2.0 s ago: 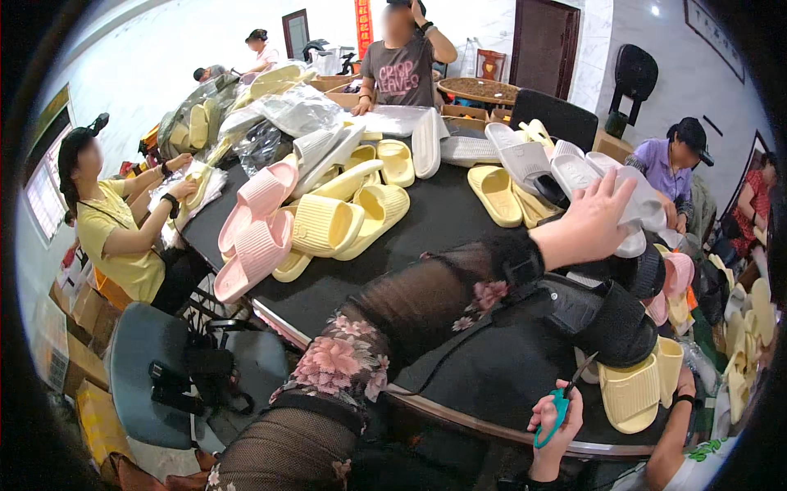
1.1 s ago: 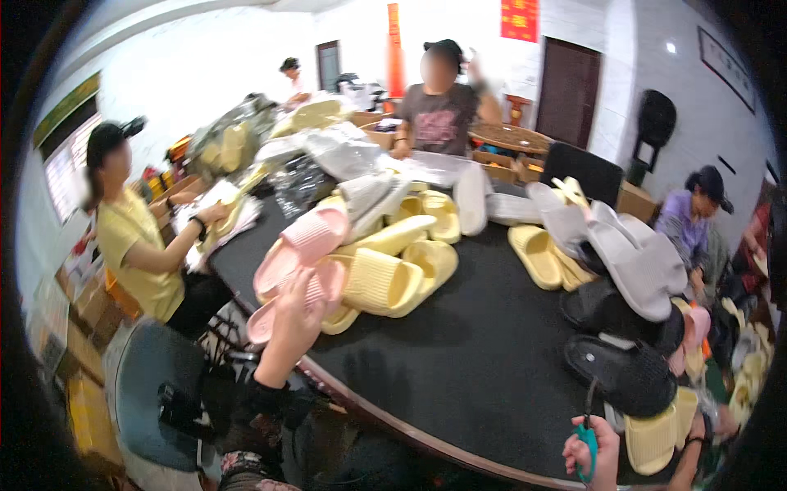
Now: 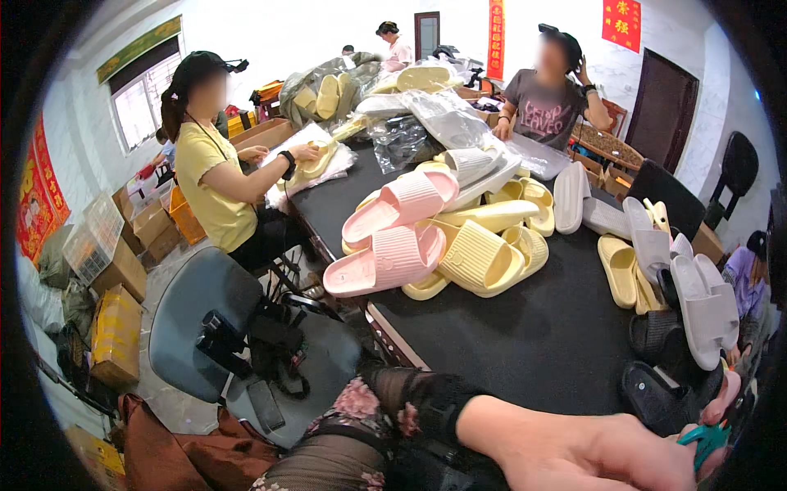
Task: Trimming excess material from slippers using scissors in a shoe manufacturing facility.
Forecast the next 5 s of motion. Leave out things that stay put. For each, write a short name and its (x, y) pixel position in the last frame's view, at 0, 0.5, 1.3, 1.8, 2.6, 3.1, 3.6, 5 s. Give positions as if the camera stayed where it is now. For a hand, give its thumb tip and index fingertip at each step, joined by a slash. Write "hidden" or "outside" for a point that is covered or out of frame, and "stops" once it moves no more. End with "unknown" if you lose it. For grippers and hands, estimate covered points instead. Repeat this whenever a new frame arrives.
teal-handled scissors: (706, 438) (711, 430) (710, 425) (702, 424) (706, 392) (697, 380) (686, 375) (700, 372)
right hand: (709, 450)/(694, 382) (698, 447)/(680, 397) (681, 423)/(657, 382) (680, 402)/(651, 368) (713, 409)/(688, 361) (700, 409)/(683, 356) (697, 397)/(665, 354) (706, 381)/(679, 345)

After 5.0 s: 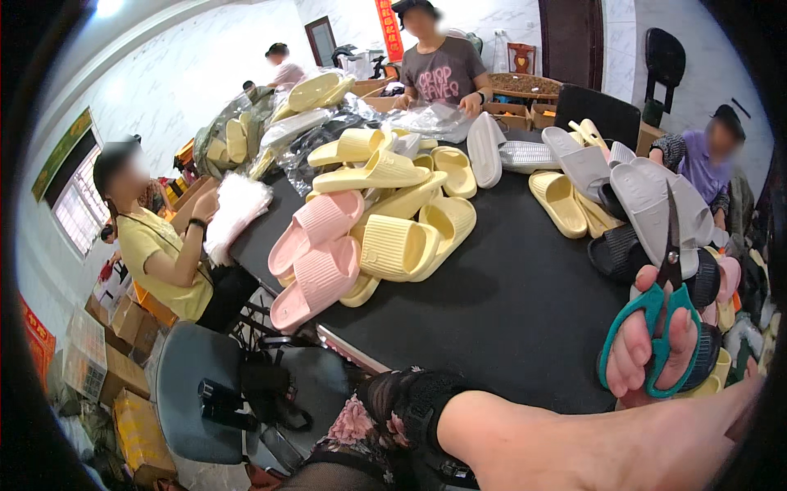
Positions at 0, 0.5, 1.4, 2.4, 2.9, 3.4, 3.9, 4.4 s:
teal-handled scissors: (664, 292) (651, 291) (628, 281) (532, 330) (517, 318) (533, 304) (524, 317) (504, 322)
pair of pink slippers: (316, 255) (316, 255) (316, 253) (351, 270) (409, 286) (449, 343) (446, 346) (442, 346)
right hand: (677, 299)/(624, 271) (677, 297)/(619, 266) (649, 281)/(600, 260) (513, 353)/(511, 311) (500, 349)/(500, 298) (519, 336)/(518, 286) (505, 341)/(509, 292) (494, 347)/(495, 303)

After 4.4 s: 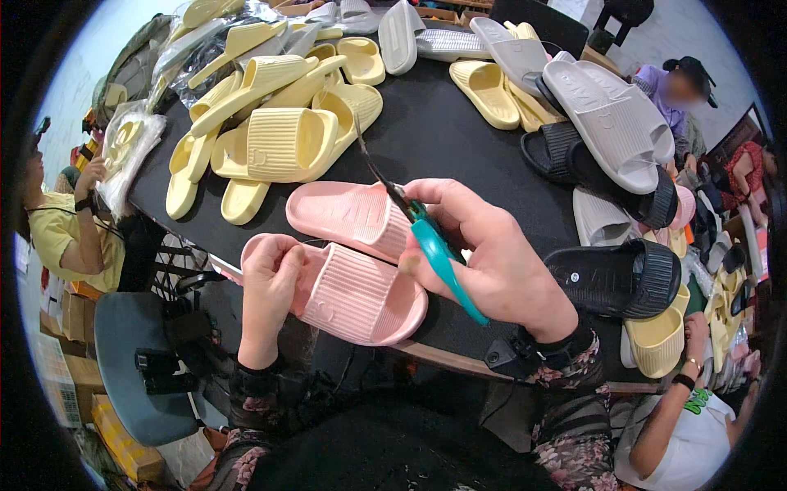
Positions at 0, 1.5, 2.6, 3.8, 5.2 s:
teal-handled scissors: (418, 221) (387, 239) (375, 248) (370, 243) (399, 220)
pair of pink slippers: (344, 259) (346, 261) (339, 264) (339, 264) (375, 262)
left hand: (295, 249)/(300, 250) (282, 259)/(286, 264) (211, 290)/(215, 286) (217, 300)/(213, 280) (389, 261)/(396, 228)
right hand: (406, 258)/(403, 195) (409, 254)/(408, 226) (396, 257)/(388, 229) (389, 251)/(380, 226) (413, 229)/(407, 192)

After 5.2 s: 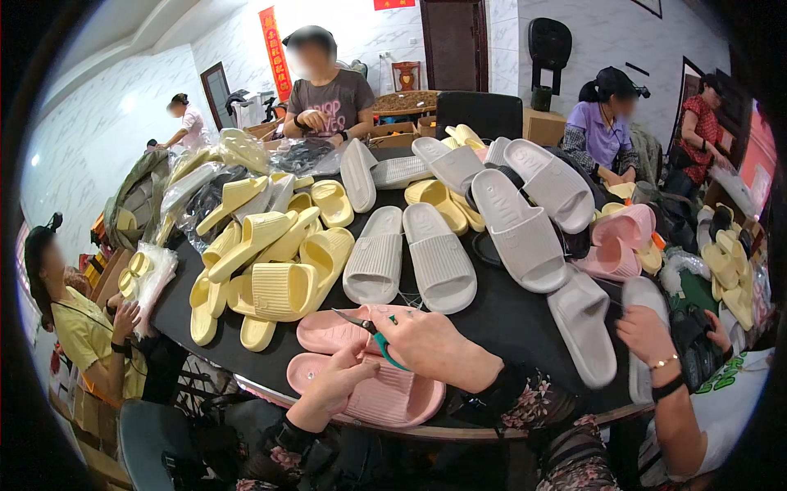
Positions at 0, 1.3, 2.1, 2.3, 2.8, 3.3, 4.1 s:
teal-handled scissors: (378, 334) (376, 334) (380, 317) (382, 319) (377, 326) (555, 276) (465, 239)
pair of pink slippers: (363, 366) (274, 312) (309, 330) (314, 334) (341, 351) (438, 213) (599, 263)
left hand: (377, 365)/(380, 340) (281, 349)/(249, 314) (328, 372)/(302, 332) (337, 378)/(315, 339) (339, 370)/(333, 339) (458, 306)/(463, 283) (402, 296)/(409, 283)
right hand: (390, 338)/(379, 312) (389, 343)/(378, 311) (393, 335)/(388, 298) (394, 335)/(390, 302) (377, 336)/(373, 299) (533, 308)/(510, 234) (455, 255)/(446, 232)

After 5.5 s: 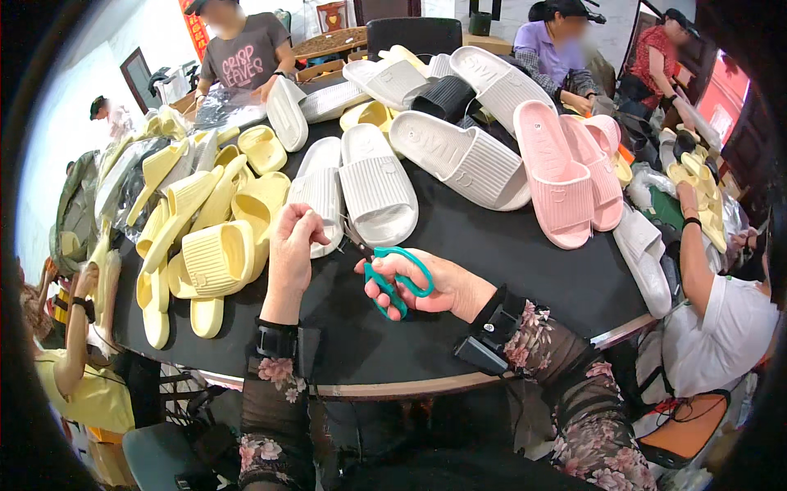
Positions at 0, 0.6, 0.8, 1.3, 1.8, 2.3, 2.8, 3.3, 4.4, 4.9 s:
teal-handled scissors: (375, 260) (379, 261) (379, 258) (381, 255) (382, 257) (380, 257) (381, 255) (386, 246) (378, 255) (379, 255)
left hand: (310, 213)/(314, 216) (309, 219)/(311, 222) (300, 217)/(304, 221) (301, 214)/(303, 217) (294, 213)/(298, 216) (295, 213)/(297, 216) (291, 211)/(294, 216) (272, 210)/(273, 223) (228, 343)/(231, 347) (257, 421)/(249, 410)
right hand: (373, 261)/(363, 268) (378, 261)/(368, 271) (378, 261)/(367, 268) (380, 257)/(368, 264) (380, 261)/(369, 265) (380, 263)/(369, 266) (382, 260)/(370, 264) (389, 249)/(374, 255) (380, 257)/(367, 264) (382, 258)/(371, 263)

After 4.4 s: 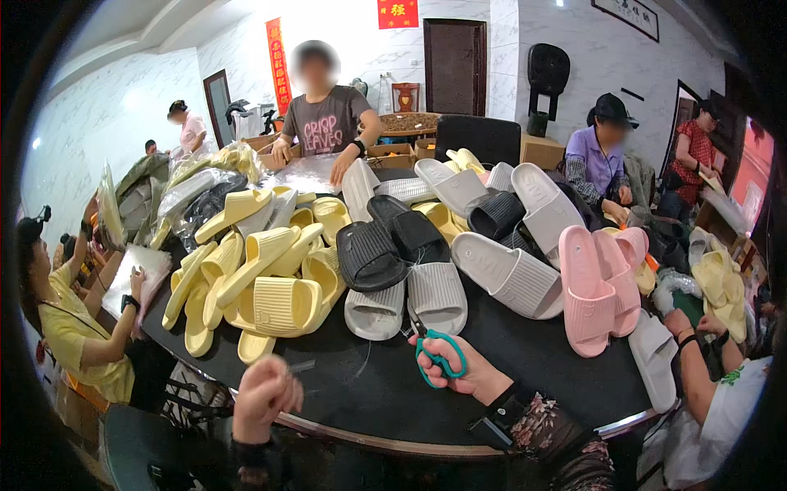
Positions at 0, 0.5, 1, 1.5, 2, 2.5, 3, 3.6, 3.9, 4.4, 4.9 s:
left hand: (281, 374)/(281, 379) (273, 446)/(268, 436) outside outside (192, 448)/outside (317, 285)/(326, 278) (373, 293)/(373, 289) (365, 293)/(366, 292) stops
right hand: (427, 340)/(414, 343) (428, 341)/(417, 343) (431, 339)/(419, 340) (429, 340)/(417, 340) (435, 336)/(424, 338) (433, 334)/(421, 336) (437, 335)/(427, 337) (440, 336)/(428, 341) (445, 333)/(433, 338) (442, 337)/(430, 339) (440, 340)/(428, 343)

